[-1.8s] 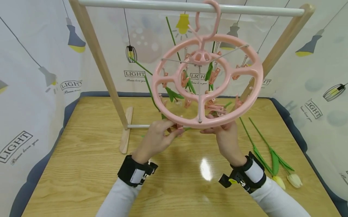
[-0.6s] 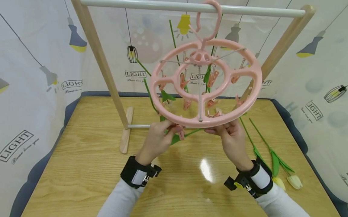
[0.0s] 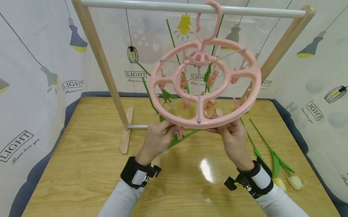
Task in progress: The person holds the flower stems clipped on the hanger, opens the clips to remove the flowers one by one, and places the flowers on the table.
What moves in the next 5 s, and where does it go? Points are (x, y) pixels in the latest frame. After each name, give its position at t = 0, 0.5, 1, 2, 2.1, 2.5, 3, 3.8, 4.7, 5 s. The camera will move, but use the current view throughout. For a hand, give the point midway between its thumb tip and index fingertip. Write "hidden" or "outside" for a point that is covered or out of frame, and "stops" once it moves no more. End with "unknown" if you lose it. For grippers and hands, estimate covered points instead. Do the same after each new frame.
white tulip with green stem: (207, 128) (209, 132) (216, 132) (254, 121) (257, 120) (269, 109) (275, 107) (292, 121) (275, 134) (268, 132)
left hand: (181, 125) (181, 127) (179, 129) (174, 126) (174, 126) (173, 126) (172, 126) (171, 125) (173, 125) (174, 126)
right hand: (215, 117) (223, 116) (231, 115) (264, 101) (267, 99) (276, 90) (276, 87) (287, 93) (265, 110) (257, 115)

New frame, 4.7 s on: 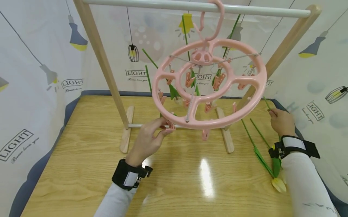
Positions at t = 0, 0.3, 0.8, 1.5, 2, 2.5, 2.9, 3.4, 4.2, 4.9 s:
white tulip with green stem: (277, 134) (270, 132) (260, 128) (257, 138) (256, 138) (263, 149) stops
cream tulip with green leaves: (153, 101) (153, 101) (153, 101) (153, 101) (153, 101) (153, 101) (153, 101) (153, 101) (153, 101) (163, 123)
left hand: (174, 125) (175, 126) (176, 126) (175, 125) (176, 128) (175, 128) (176, 129) (183, 129) (163, 116) (163, 108)
right hand: (266, 110) (258, 115) (255, 121) (249, 127) (249, 127) (248, 124) (232, 134) (191, 128) (181, 124) (185, 127)

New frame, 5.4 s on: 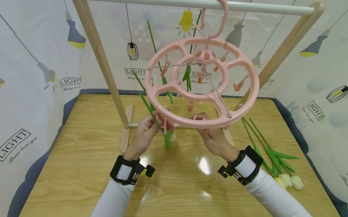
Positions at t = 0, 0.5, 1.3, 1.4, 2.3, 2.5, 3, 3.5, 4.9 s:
pink round clip hanger: (202, 78) (197, 76) (192, 74) (195, 74) (197, 74) (197, 73) (198, 72) (195, 72) (202, 77)
cream tulip with green leaves: (163, 130) (175, 135) (189, 136) (189, 135) (190, 133) (192, 131) (195, 131) (196, 133) (208, 130)
left hand: (167, 115) (176, 127) (189, 131) (189, 130) (189, 131) (190, 131) (191, 126) stops
right hand: (193, 121) (201, 114) (209, 107) (209, 108) (194, 130) (197, 126) (204, 122) (211, 120) (219, 119)

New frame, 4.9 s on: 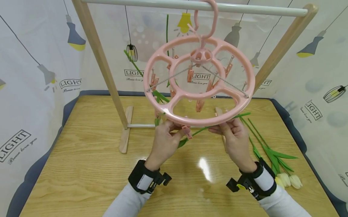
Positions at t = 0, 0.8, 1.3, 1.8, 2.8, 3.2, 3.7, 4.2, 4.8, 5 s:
cream tulip with green leaves: (206, 128) (223, 128) (244, 121) (255, 119) (262, 128) (260, 130) (258, 133) (255, 139) (254, 149) (253, 149)
right hand: (217, 118) (235, 117) (254, 107) (263, 97) (258, 105) (255, 108) (253, 111) (248, 116) (241, 125) (240, 125)

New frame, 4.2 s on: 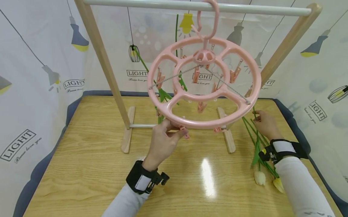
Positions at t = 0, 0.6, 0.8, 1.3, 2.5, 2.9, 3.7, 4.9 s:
cream tulip with green leaves: (258, 140) (256, 149) stops
left hand: (186, 125) (186, 125) (186, 125) (186, 124) (188, 128) (191, 127) (192, 124) (163, 131)
right hand: (251, 116) (244, 125) (242, 125) (242, 126) (243, 125) (235, 130) (181, 146) (182, 126)

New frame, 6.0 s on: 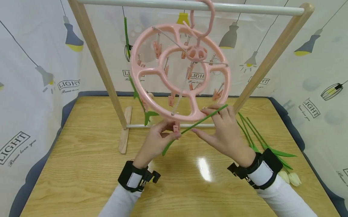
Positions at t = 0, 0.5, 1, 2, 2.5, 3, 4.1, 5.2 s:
pink round clip hanger: (182, 71) (183, 71) (182, 72) (183, 74) (183, 73) (181, 74) (188, 75) (190, 76)
pink tulip with green stem: (183, 133) (193, 133) (196, 129) (199, 130) (200, 130) (201, 129) (220, 126) (249, 123)
left hand: (181, 128) (189, 127) (192, 127) (195, 127) (195, 128) (196, 127) (193, 126) (190, 127)
right hand: (196, 120) (209, 109) (214, 113) (219, 112) (215, 113) (218, 112) (231, 107) (260, 100)

